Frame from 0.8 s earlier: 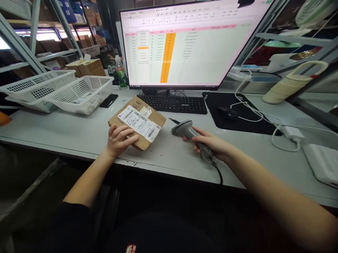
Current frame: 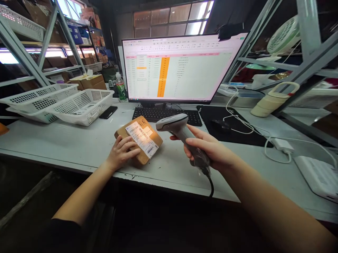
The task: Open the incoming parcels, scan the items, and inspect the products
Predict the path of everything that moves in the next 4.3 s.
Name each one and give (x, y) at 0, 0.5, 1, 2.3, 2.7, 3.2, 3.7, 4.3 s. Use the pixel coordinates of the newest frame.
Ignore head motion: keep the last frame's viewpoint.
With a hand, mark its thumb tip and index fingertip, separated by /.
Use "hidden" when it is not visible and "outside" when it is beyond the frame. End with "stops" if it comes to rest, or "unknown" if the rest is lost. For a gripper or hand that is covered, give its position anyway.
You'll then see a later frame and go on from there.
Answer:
gray handheld barcode scanner: (185, 135) (179, 138) (182, 147) stops
small brown cardboard parcel: (139, 140) (139, 140) (126, 132) (127, 133) (131, 134) (136, 151) (128, 155) (130, 158)
black utility knife: (175, 133) (175, 133) (175, 133) (175, 133) (179, 136) (195, 135) (171, 166) (147, 171)
left hand: (131, 149)/(138, 151) (131, 147)/(135, 149) (122, 141)/(112, 135) (119, 139)/(110, 132) (116, 134)/(115, 130) (132, 153)/(127, 135) (127, 177)/(135, 171) (117, 175)/(105, 159)
right hand: (182, 140)/(174, 124) (179, 146)/(168, 128) (179, 146)/(175, 138) (185, 120)/(183, 119) (183, 142)/(179, 136) (192, 139)/(188, 132) (162, 161)/(157, 157) (162, 175)/(148, 171)

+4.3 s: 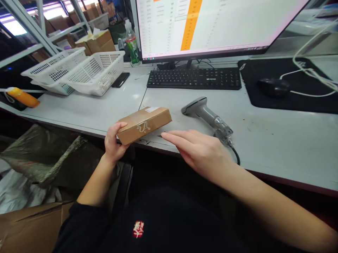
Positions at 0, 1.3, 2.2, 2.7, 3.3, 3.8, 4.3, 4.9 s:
small brown cardboard parcel: (144, 124) (147, 129) (145, 129) (126, 125) (147, 120) (154, 124) (161, 126) (161, 127)
black utility knife: (163, 135) (240, 121) (232, 120) (185, 142) (171, 128) (175, 114) (238, 135) (246, 132)
left hand: (132, 140)/(119, 124) (136, 145)/(133, 135) (136, 146)/(134, 136) (148, 147)/(146, 135) (136, 141)/(131, 118) (140, 143)/(138, 133) (144, 145)/(142, 129) (147, 144)/(145, 130)
right hand: (180, 141)/(163, 136) (187, 124)/(175, 130) (179, 123)/(172, 130) (182, 128)/(177, 130) (167, 117)/(166, 116) (176, 118)/(168, 115) (184, 134)/(172, 132) (184, 130)/(176, 133)

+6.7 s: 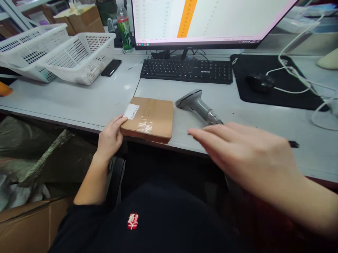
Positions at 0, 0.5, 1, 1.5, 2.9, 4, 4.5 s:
black utility knife: (292, 144) (197, 130) (175, 98) (184, 79) (254, 117) stops
left hand: (117, 129)/(123, 117) (143, 124)/(134, 107) (147, 126)/(134, 107) (145, 128)/(136, 107) (144, 113)/(152, 99) (142, 109)/(150, 94) (139, 106)/(139, 95)
right hand: (206, 134)/(194, 131) (166, 126)/(157, 124) (148, 120)/(146, 121) (161, 101)/(158, 105) (153, 128)/(148, 121) (147, 109)/(155, 103) (150, 97)/(144, 90)

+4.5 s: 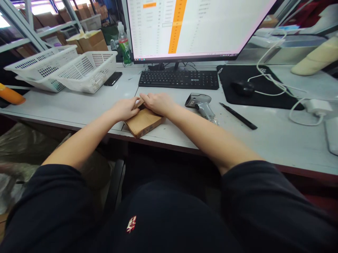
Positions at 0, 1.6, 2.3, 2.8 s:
small brown cardboard parcel: (143, 119) (137, 119) (145, 113) (137, 117)
left hand: (137, 109)/(138, 100) (139, 112)/(137, 120) (140, 119)/(144, 116) (102, 127)/(110, 131)
right hand: (146, 101)/(142, 96) (142, 121)/(141, 114) (167, 96)/(159, 98) (169, 106)/(162, 104)

